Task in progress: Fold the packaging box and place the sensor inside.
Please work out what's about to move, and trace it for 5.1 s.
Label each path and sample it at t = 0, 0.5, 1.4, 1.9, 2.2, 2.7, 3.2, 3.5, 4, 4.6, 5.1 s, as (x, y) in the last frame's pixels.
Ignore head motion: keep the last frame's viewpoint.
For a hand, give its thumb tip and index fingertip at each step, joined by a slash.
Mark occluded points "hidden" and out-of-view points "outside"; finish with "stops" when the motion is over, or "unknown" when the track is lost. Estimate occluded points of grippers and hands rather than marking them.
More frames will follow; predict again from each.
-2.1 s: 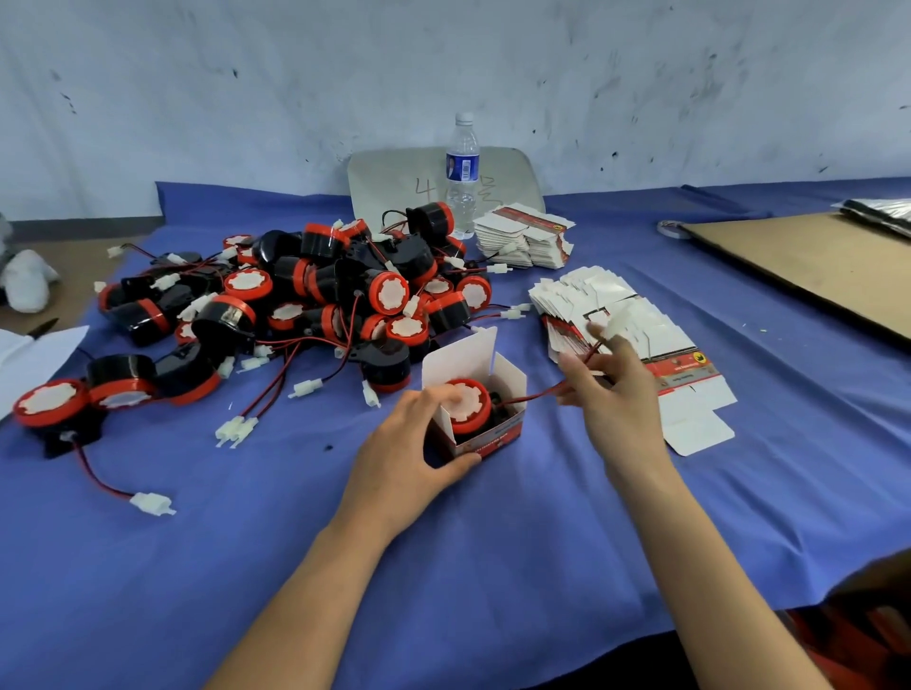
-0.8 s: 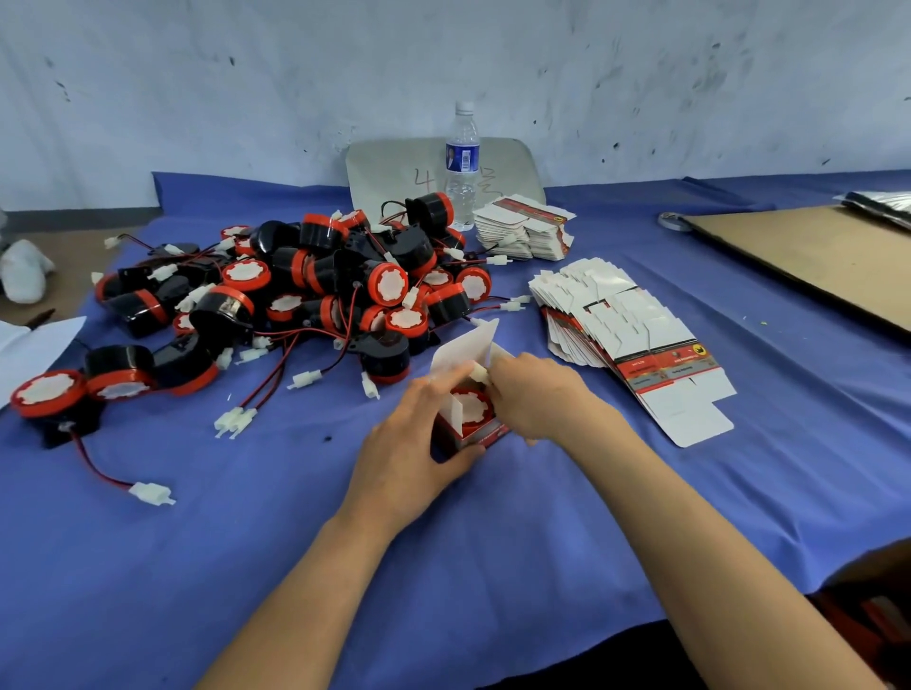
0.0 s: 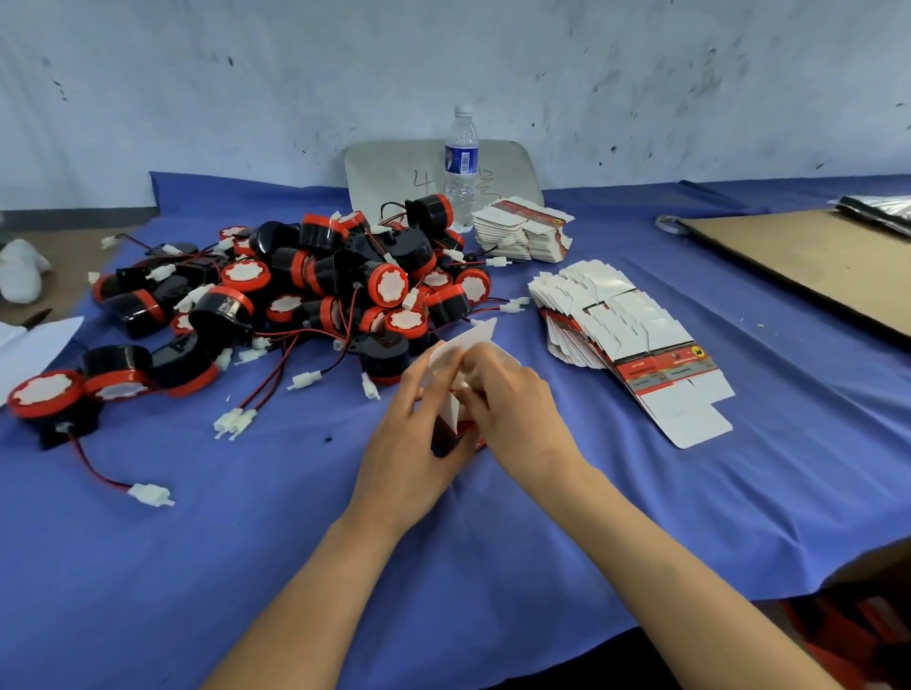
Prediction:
red and white packaging box: (455, 408) (468, 413) (468, 403) (478, 412) (485, 412) (468, 413) (471, 412) (470, 411) (466, 410) (475, 413) (497, 407)
left hand: (485, 430)/(466, 345) (495, 429)/(466, 344) (453, 418)/(467, 383) (442, 424)/(476, 392) (468, 424)/(487, 401) (439, 406)/(449, 387) (429, 402)/(442, 392) (427, 402)/(441, 392) (430, 417)/(439, 411) (468, 423)/(478, 378) (474, 413)/(481, 382)
right hand: (468, 382)/(458, 371) (506, 385)/(495, 390) (497, 396)/(490, 344) (483, 381)/(483, 373) (479, 371)/(465, 360) (479, 414)/(471, 391) (512, 429)/(474, 392) (505, 431)/(474, 400) (489, 433)/(470, 401) (476, 426)/(476, 373) (488, 426)/(486, 377)

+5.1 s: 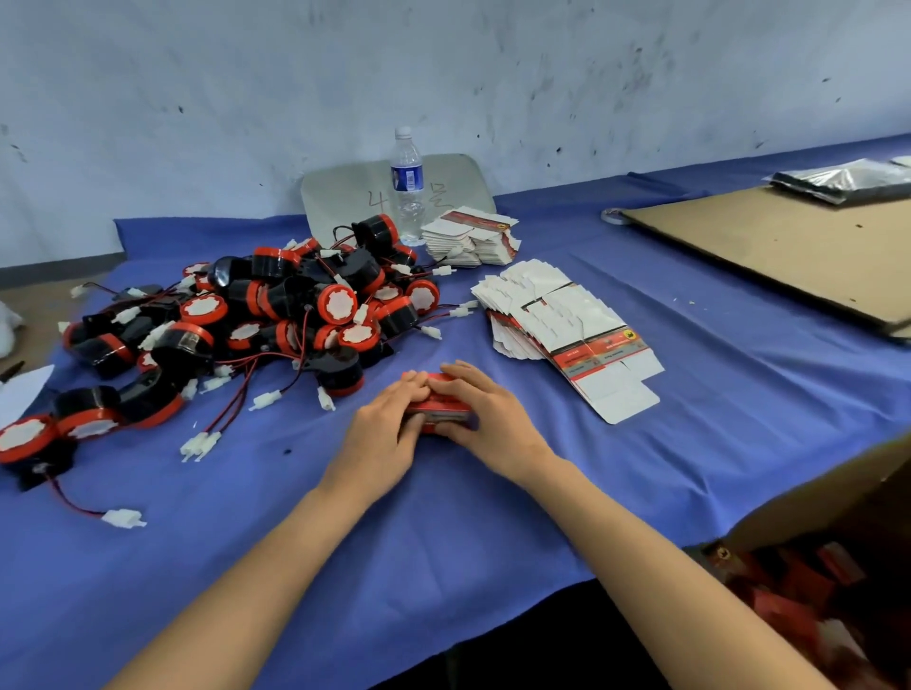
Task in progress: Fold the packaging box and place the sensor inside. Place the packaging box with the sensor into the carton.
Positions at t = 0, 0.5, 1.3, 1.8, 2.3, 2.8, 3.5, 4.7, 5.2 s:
red and white packaging box: (441, 404) (843, 408) hidden hidden hidden hidden hidden hidden hidden
red and white packaging box: (599, 354) (599, 354) (597, 342) (460, 334) (426, 371) (421, 397) (419, 384) (433, 393) (415, 393)
left hand: (419, 412)/(425, 384) (517, 422)/(514, 383) (487, 404)/(504, 392) (450, 364)/(389, 310) (397, 378)/(399, 358) (406, 372)/(372, 319) (430, 380)/(434, 353) (401, 380)/(421, 351) (384, 374)/(396, 332)
right hand: (433, 423)/(429, 378) (799, 410)/(875, 399) (574, 356)/(584, 355) (519, 327)/(510, 308) (461, 363)/(468, 334) (412, 394)/(439, 317) (415, 394)/(447, 316) (471, 372)/(460, 317) (433, 375)/(433, 375)

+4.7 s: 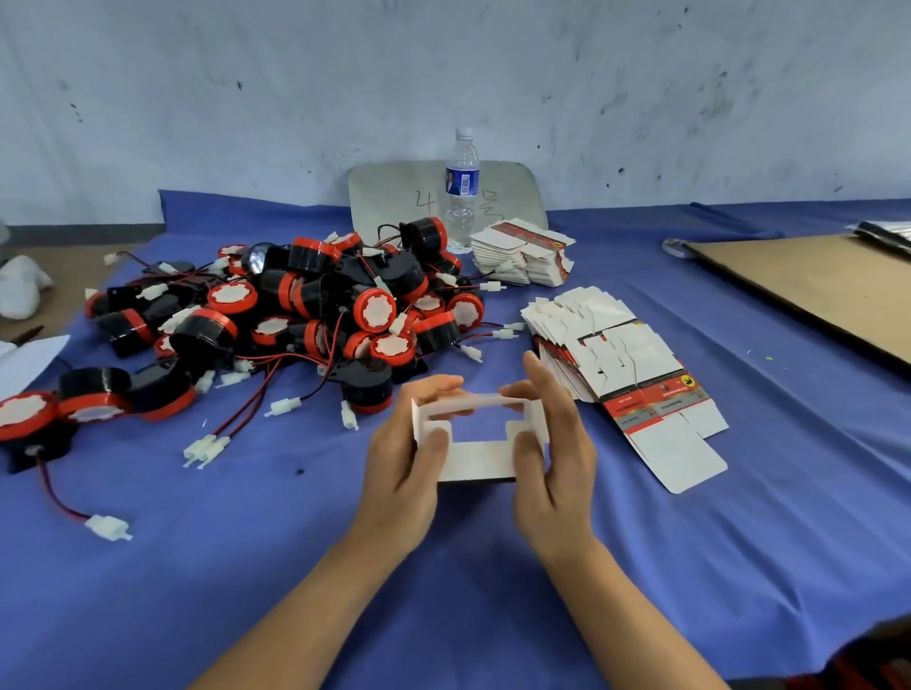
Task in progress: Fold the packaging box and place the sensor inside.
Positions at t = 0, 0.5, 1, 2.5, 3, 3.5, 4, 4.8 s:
red and white packaging box: (478, 438) (456, 435) (491, 425) (456, 421) (443, 411) (445, 422) (484, 407) (468, 418)
left hand: (443, 418)/(469, 385) (423, 406)/(445, 361) (484, 432)/(465, 365) (517, 474)/(431, 340) (497, 455)/(414, 344) (505, 473)/(416, 335) (400, 412)/(380, 363) (399, 406)/(358, 348)
right hand: (527, 419)/(526, 355) (483, 419)/(478, 413) (549, 392)/(514, 384) (455, 413)/(484, 326) (458, 398)/(450, 335) (477, 435)/(475, 312) (500, 446)/(421, 391) (482, 443)/(445, 403)

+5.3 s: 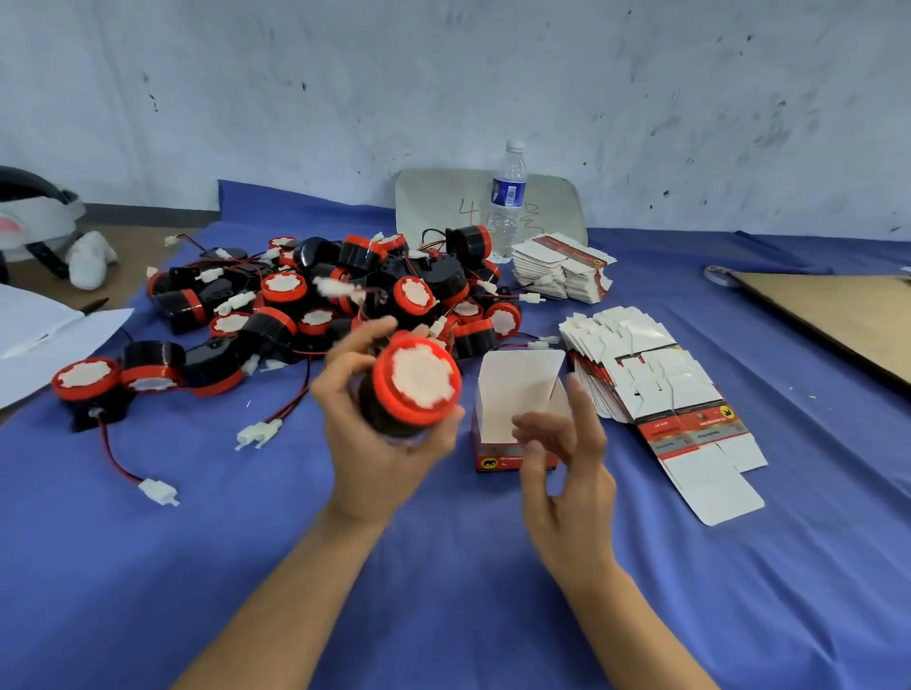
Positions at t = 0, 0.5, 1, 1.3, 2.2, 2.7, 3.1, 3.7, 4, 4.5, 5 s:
red and white packaging box: (515, 424) (515, 424) (546, 421) (549, 419) (527, 441) (520, 438) (534, 441) stops
red and black wired sensor: (410, 384) (563, 485) (499, 420) (514, 430) (535, 421) (512, 431) stops
left hand: (460, 393)/(390, 347) (572, 527)/(558, 420) (521, 451)/(499, 380) (534, 453)/(503, 383) (534, 477)/(514, 409) (504, 454)/(530, 430) (508, 453)/(518, 439) (509, 455)/(516, 438) (513, 455)/(519, 442) (502, 457)/(520, 432) (498, 451)/(522, 422)
right hand: (533, 438)/(568, 369) (533, 432)/(614, 363) (557, 445)/(558, 371) (492, 439)/(530, 396) (520, 432)/(545, 399) (554, 435)/(534, 399) (594, 414)/(665, 368) (561, 418)/(562, 409) (571, 446)/(575, 450) (557, 409)/(550, 411) (531, 438)/(536, 410)

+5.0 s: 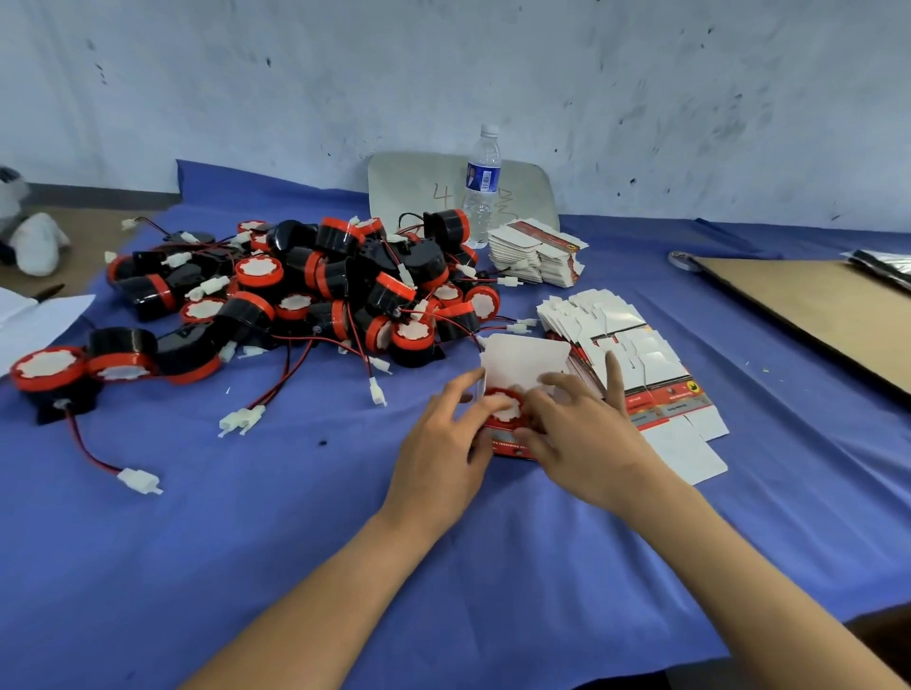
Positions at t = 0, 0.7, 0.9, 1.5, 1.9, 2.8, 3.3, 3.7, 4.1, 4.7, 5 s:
red and white packaging box: (520, 413) (531, 417) (527, 419) (535, 426) (532, 429) (516, 435) (526, 436) (526, 443) (531, 441) (522, 461) (533, 463)
left hand: (485, 428)/(507, 399) (503, 444)/(511, 410) (518, 447)/(518, 394) (525, 454)/(543, 417) (513, 440)/(534, 423) (488, 426)/(495, 422) (497, 433)/(496, 432) (514, 454)/(513, 393) (519, 423)/(532, 390) (505, 415)/(513, 421) (501, 416)/(513, 422)
right hand: (516, 414)/(520, 389) (527, 440)/(540, 444) (526, 453)/(522, 399) (562, 324)/(541, 367) (528, 389)/(515, 367) (523, 445)/(515, 405) (543, 461)/(517, 405) (518, 466)/(515, 408) (511, 432)/(511, 411) (539, 425)/(537, 427) (513, 461)/(528, 410)

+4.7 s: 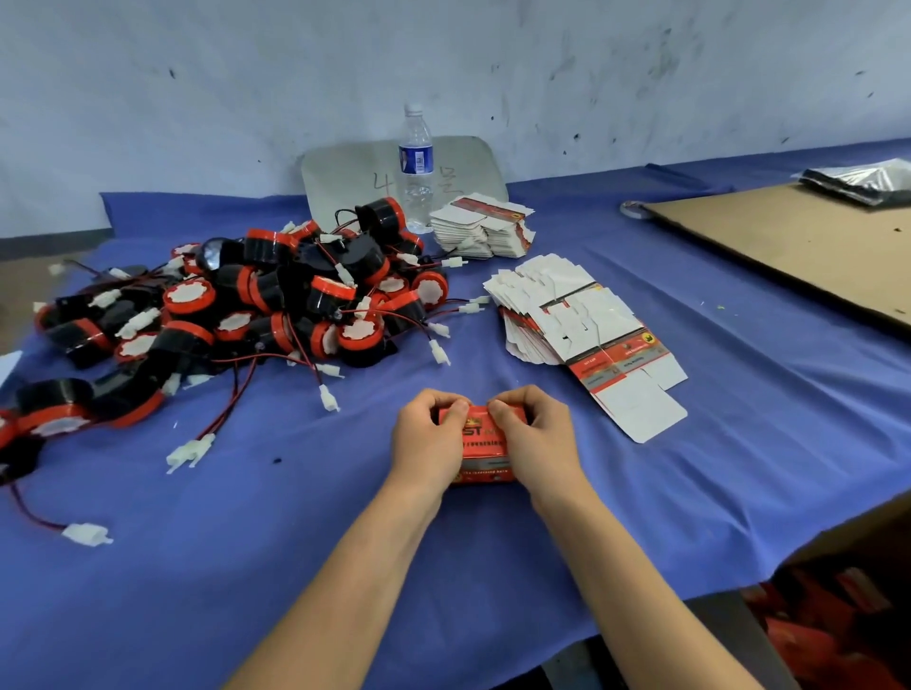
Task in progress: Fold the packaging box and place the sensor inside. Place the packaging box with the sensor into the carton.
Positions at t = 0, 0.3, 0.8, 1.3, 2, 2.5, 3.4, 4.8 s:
red and white packaging box: (481, 442) (487, 443) outside hidden hidden hidden hidden hidden
red and white packaging box: (618, 361) (618, 361) (618, 361) (615, 360) (434, 363) (428, 368) (420, 374) (422, 383)
left hand: (459, 399)/(466, 404) (453, 402)/(464, 406) (424, 404)/(448, 391) (427, 397)/(453, 397) (408, 374)/(346, 326) (375, 382)/(372, 344) (385, 394)/(383, 358) (416, 387)/(337, 311)
right hand: (493, 404)/(489, 406) (464, 445)/(472, 391) (890, 440)/(875, 450) (582, 397)/(616, 360) (509, 350)/(493, 336) (469, 368)/(489, 320) (483, 364)/(480, 320) (508, 360)/(501, 299)

